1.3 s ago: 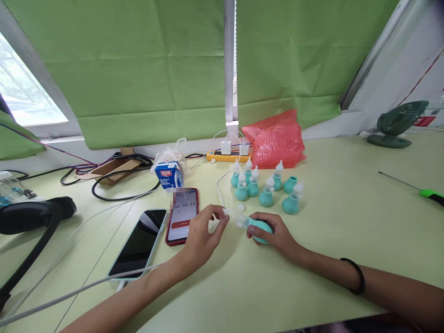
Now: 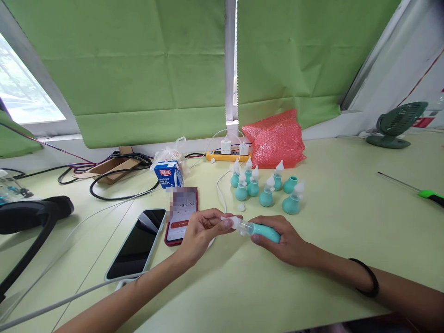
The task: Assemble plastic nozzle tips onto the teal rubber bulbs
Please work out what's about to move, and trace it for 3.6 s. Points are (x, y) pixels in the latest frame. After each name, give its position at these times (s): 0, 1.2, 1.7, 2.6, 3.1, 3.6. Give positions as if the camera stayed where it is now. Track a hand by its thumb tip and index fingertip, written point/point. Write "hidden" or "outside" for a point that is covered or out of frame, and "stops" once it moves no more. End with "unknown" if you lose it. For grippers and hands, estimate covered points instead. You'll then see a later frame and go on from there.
teal rubber bulb with clear collar: (264, 232) (262, 251) (261, 236) (226, 184) (226, 193) (225, 195)
white plastic nozzle tip: (233, 222) (233, 229) (230, 225) (216, 174) hidden hidden
left hand: (232, 222)/(233, 223) (232, 226)/(237, 228) (235, 230)/(243, 221) (206, 226)/(215, 223) (226, 240)/(235, 230) (233, 246)/(238, 236)
right hand: (251, 238)/(248, 234) (249, 239)/(246, 250) (247, 240)/(246, 236) (222, 184)/(219, 174) (228, 177)/(218, 171) (234, 193)/(220, 188)

